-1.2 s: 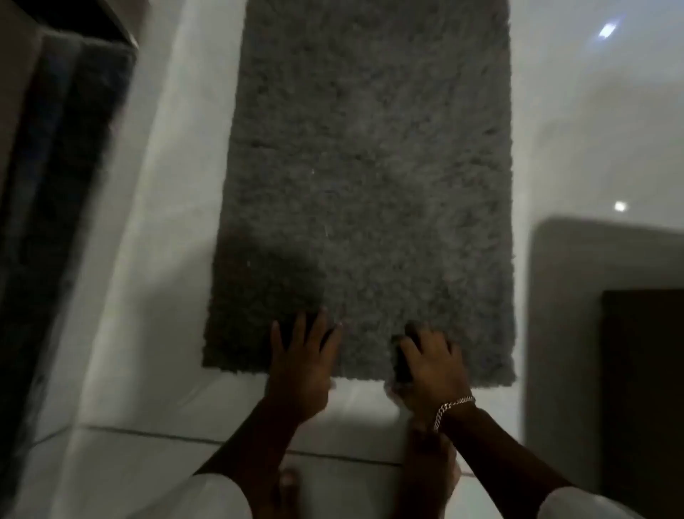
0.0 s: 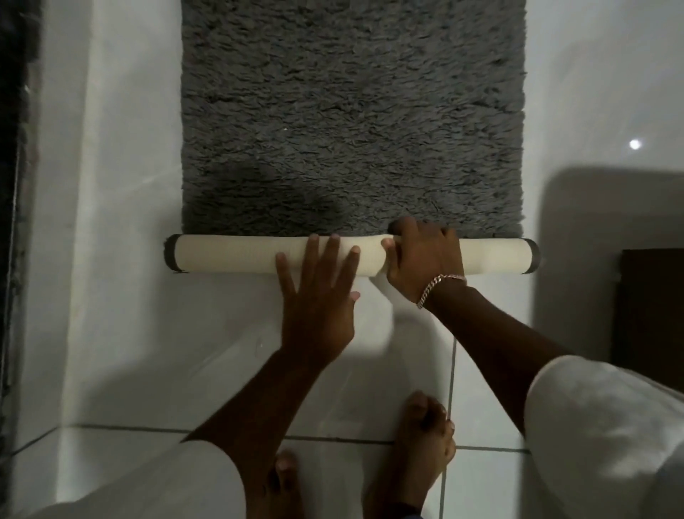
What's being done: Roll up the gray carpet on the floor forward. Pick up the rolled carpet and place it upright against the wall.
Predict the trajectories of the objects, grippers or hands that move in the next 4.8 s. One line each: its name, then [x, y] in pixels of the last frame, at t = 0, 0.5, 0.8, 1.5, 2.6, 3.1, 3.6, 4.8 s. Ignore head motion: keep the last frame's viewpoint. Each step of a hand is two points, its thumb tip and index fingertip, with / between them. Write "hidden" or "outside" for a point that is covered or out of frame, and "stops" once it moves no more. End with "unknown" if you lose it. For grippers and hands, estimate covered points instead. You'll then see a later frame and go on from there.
gray shaggy carpet with cream backing: [353, 144] [355, 111] [361, 86] [356, 5] outside outside outside hidden
left hand: [348, 293]/[348, 253] [368, 242]/[353, 190] [366, 195]/[354, 153] [373, 129]/[357, 82] outside outside outside unknown
right hand: [388, 241]/[398, 235] [386, 203]/[413, 166] [389, 209]/[405, 162] [391, 119]/[411, 87] outside outside outside outside

